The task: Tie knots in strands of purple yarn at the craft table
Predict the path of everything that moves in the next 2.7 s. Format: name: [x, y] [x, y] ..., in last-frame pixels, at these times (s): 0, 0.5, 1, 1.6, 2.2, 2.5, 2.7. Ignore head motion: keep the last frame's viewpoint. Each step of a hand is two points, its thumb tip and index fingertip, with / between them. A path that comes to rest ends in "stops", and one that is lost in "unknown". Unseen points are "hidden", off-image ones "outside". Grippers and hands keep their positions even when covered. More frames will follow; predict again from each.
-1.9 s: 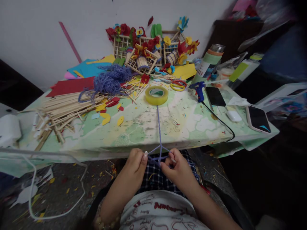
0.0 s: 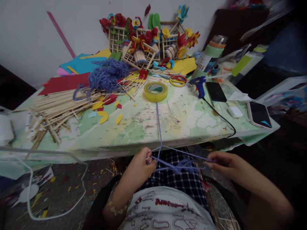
braided purple yarn strands: [161, 146] [151, 142] [151, 139] [150, 132] [153, 134] [158, 129] [158, 127]
left hand: [153, 160]/[149, 160] [150, 154]/[142, 153] [150, 154]/[144, 153] [150, 147]/[142, 149] [109, 162]/[106, 173] [99, 158]/[98, 159] [96, 154]/[96, 153]

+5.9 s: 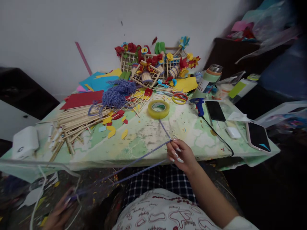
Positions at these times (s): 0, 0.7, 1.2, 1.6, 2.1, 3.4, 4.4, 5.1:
braided purple yarn strands: [169, 141] [165, 143] [166, 138] [164, 140] [162, 143] [159, 152] [156, 146] [142, 133]
yellowish tape roll: [158, 109] [158, 109] [158, 109] [158, 109] [158, 109] [158, 109] [157, 108] [167, 101]
right hand: [173, 140]/[180, 151] [169, 142]/[174, 152] [170, 140]/[171, 154] [165, 148]/[160, 156] [163, 151]/[160, 161] [166, 158]/[168, 166] [158, 115]/[157, 110] [165, 108]/[163, 103]

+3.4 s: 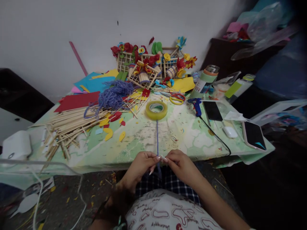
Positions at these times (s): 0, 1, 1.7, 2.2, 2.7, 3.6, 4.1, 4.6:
braided purple yarn strands: [158, 154] [154, 147] [140, 135] [148, 114] [151, 99] [148, 119] [149, 119] [149, 123]
yellowish tape roll: [156, 109] [154, 108] [165, 101] [164, 97] [164, 97] [154, 91] [160, 83] [152, 97]
left hand: [161, 157]/[159, 163] [157, 149]/[157, 154] [141, 137]/[140, 142] [149, 105]/[147, 111] [153, 91]/[151, 95] [156, 106]/[155, 108] [156, 106]/[154, 109] [155, 106]/[156, 108]
right hand: [165, 159]/[166, 168] [156, 115]/[155, 111] [163, 108]/[161, 103] [158, 121]/[149, 119] [157, 74]/[150, 70] [157, 99]/[152, 94] [163, 86]/[162, 80] [155, 101]/[151, 96]

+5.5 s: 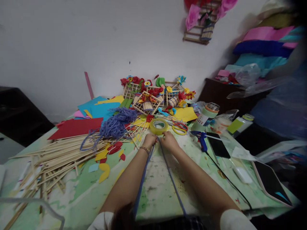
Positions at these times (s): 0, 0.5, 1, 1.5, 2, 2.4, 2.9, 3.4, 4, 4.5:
braided purple yarn strands: [152, 151] [149, 156] [150, 158] [148, 161] [151, 187] [141, 185] [141, 167] [142, 180] [156, 190] [165, 225]
left hand: [158, 137]/[157, 141] [157, 136]/[157, 139] [157, 140]/[156, 141] [157, 143]/[155, 144] [130, 165]/[136, 162] [92, 214]/[94, 215] [85, 185]/[87, 174] [100, 179]/[100, 161] [151, 184]/[149, 174] [168, 215]/[171, 217]
right hand: [162, 138]/[161, 134] [161, 140]/[161, 140] [161, 144]/[162, 144] [158, 148]/[157, 154] [176, 144]/[177, 157] [185, 139]/[185, 148] [187, 139]/[186, 145] [181, 144]/[180, 143] [158, 197]/[155, 204] outside

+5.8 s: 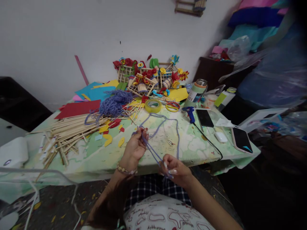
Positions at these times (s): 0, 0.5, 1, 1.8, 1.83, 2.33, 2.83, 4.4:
braided purple yarn strands: [151, 148] [155, 151] [147, 150] [151, 161] [151, 161] [151, 161] [153, 162] [145, 152]
left hand: [142, 130]/[142, 128] [144, 132]/[143, 129] [149, 138]/[153, 139] [114, 172]/[119, 174] [111, 172]/[116, 175] [95, 169]/[97, 177] [119, 178]/[124, 181] [116, 196]/[115, 188]
right hand: [171, 172]/[165, 163] [194, 194]/[186, 197] [187, 153]/[178, 164] [139, 190]/[139, 199] [138, 193]/[139, 201] [164, 181]/[160, 186] [169, 188]/[171, 188] [142, 151]/[138, 151]

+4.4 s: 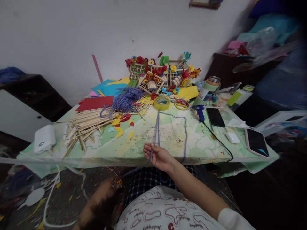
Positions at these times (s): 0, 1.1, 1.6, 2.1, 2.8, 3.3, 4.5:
braided purple yarn strands: [153, 146] [159, 140] [159, 141] [158, 143] [161, 146] [160, 144] [158, 144]
left hand: [126, 183]/[125, 175] [151, 159]/[152, 153] [152, 161]/[151, 159] [153, 157]/[154, 154] [155, 156]/[158, 155] [150, 159]/[152, 160] [134, 163]/[132, 170]
right hand: [150, 144]/[147, 144] [164, 122]/[161, 119] [167, 120]/[165, 116] [155, 139]/[149, 138] [170, 123]/[166, 123] [173, 120]/[170, 120] [157, 137]/[151, 141]

